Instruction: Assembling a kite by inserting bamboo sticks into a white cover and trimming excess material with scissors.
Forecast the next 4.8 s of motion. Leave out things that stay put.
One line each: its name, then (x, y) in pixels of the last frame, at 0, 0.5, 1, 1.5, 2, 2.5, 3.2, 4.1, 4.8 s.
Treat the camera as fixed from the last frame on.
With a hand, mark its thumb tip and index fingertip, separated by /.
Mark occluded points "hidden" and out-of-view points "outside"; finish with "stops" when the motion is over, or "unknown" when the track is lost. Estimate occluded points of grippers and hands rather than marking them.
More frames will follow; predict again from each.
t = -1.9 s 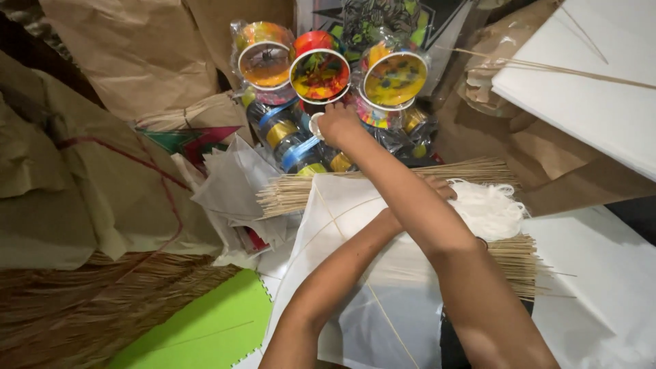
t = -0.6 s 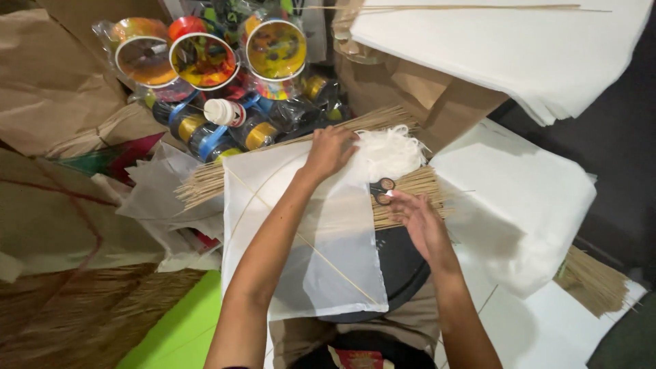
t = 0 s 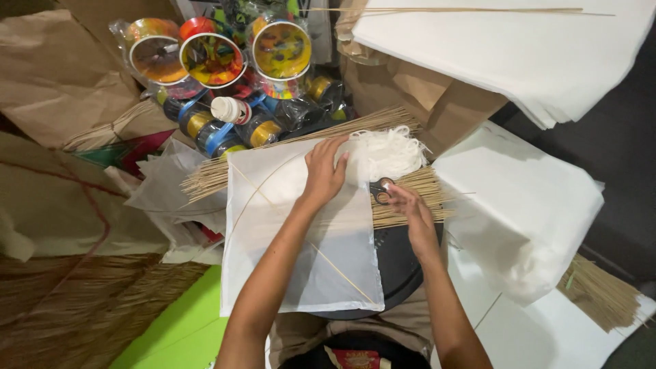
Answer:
left hand: (346, 155)/(349, 137) (351, 143)/(353, 140) (352, 140)/(355, 143) (352, 139)/(354, 142) (353, 140)/(352, 143) (352, 140)/(351, 145) (350, 141)/(348, 145) (347, 143)/(347, 147) (343, 141)/(343, 145)
right hand: (414, 197)/(390, 186) (370, 161)/(359, 154) (366, 159)/(357, 154) (363, 156)/(354, 150) (369, 156)/(358, 145) (361, 168)/(358, 147) (366, 170)/(357, 160) (369, 221)/(358, 215) (371, 229)/(362, 221)

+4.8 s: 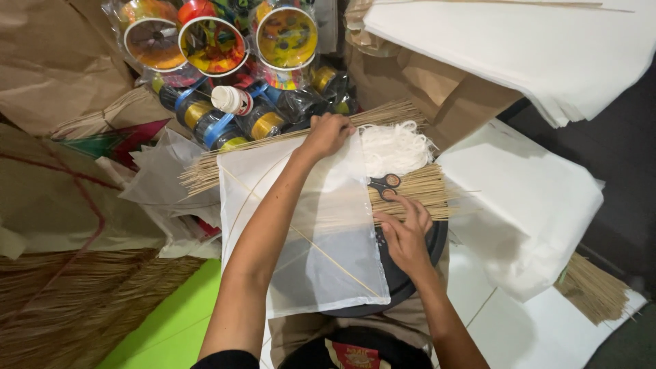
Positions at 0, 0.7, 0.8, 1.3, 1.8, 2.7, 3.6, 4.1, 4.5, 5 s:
left hand: (352, 131)/(351, 136) (336, 125)/(336, 129) stops
right hand: (380, 222)/(370, 214) (359, 219)/(362, 188) (358, 219)/(359, 189) (363, 223)/(363, 193) (369, 223)/(369, 193) (363, 224)/(365, 197) (363, 204)/(367, 182) (358, 198)/(359, 187) (372, 194)/(367, 177) (361, 210)/(358, 191)

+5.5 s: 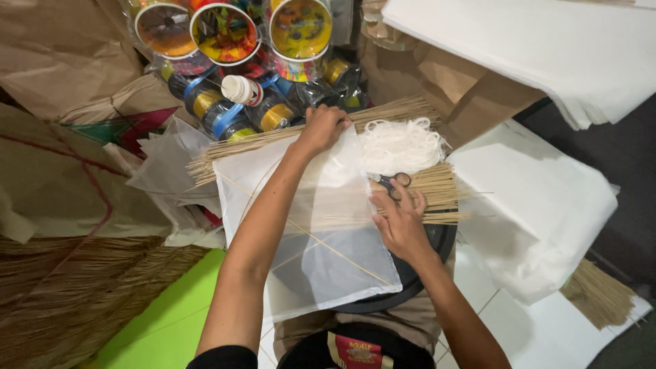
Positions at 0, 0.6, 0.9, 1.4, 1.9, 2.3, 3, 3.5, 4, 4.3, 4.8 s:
white kite with bamboo frame: (301, 223) (302, 224) (301, 224) (303, 228) (304, 229) (303, 229) (289, 234) (290, 231) stops
left hand: (347, 125)/(346, 128) (348, 126)/(347, 128) (346, 124)/(347, 127) (347, 126)/(346, 129) (348, 127)/(347, 132) (348, 129)/(348, 133) (321, 129)/(320, 133) (326, 126)/(326, 130) (331, 126)/(332, 130) stops
right hand: (372, 213)/(371, 194) (376, 217)/(376, 198) (370, 221)/(370, 199) (378, 187)/(379, 166) (348, 166)/(353, 145) (352, 165)/(358, 142) (328, 166)/(328, 144) (357, 170)/(354, 154) (348, 174)/(346, 163) (360, 170)/(354, 152) (359, 183)/(357, 163)

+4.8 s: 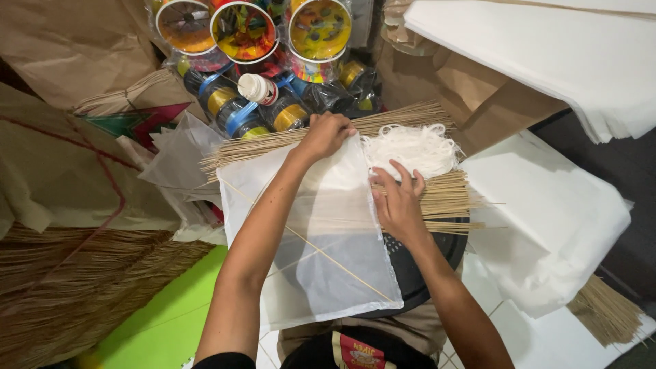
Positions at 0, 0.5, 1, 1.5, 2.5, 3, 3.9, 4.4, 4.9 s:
left hand: (352, 132)/(352, 135) (353, 132)/(354, 134) (353, 132)/(354, 135) (355, 133)/(355, 137) (359, 135)/(359, 138) (358, 134)/(359, 138) (354, 130)/(357, 138) (357, 126)/(361, 125) (359, 126)/(361, 122)
right hand: (374, 190)/(373, 169) (374, 184)/(369, 167) (374, 187)/(370, 169) (375, 189)/(376, 166) (365, 162)/(364, 142) (363, 160)/(362, 143) (364, 155)/(364, 137) (361, 160)/(372, 132) (362, 165)/(376, 135)

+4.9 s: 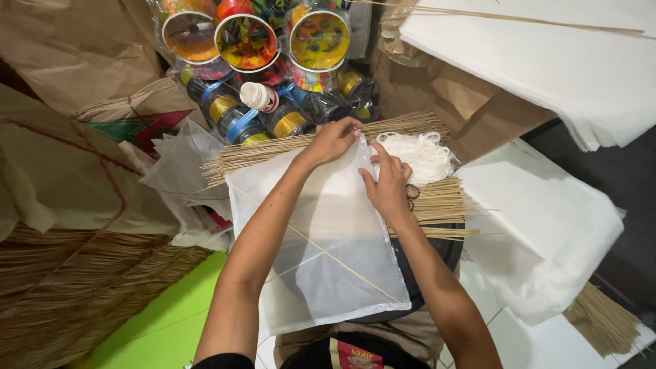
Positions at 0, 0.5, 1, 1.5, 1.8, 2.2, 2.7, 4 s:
right hand: (361, 171)/(374, 143) (360, 171)/(373, 144) (367, 160)/(383, 135) stops

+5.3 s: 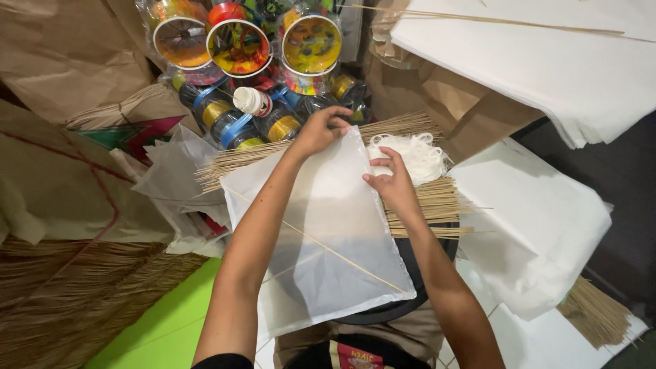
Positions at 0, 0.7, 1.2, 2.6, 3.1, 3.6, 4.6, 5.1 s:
white kite with bamboo frame: (313, 233) (310, 230) (309, 234) (323, 233) (326, 235) stops
left hand: (345, 134)/(352, 114) (327, 129)/(331, 112) (334, 135)/(336, 112) (414, 270)/(419, 266) (417, 263)/(420, 259) (416, 257)/(422, 255) (418, 252)/(419, 251) (418, 251)/(420, 251)
right hand: (365, 179)/(383, 148) (368, 202)/(385, 169) (391, 235)/(407, 195) (426, 279)/(464, 252) (432, 278)/(469, 254) (437, 274)/(465, 253) (453, 265)/(470, 248) (439, 270)/(461, 247)

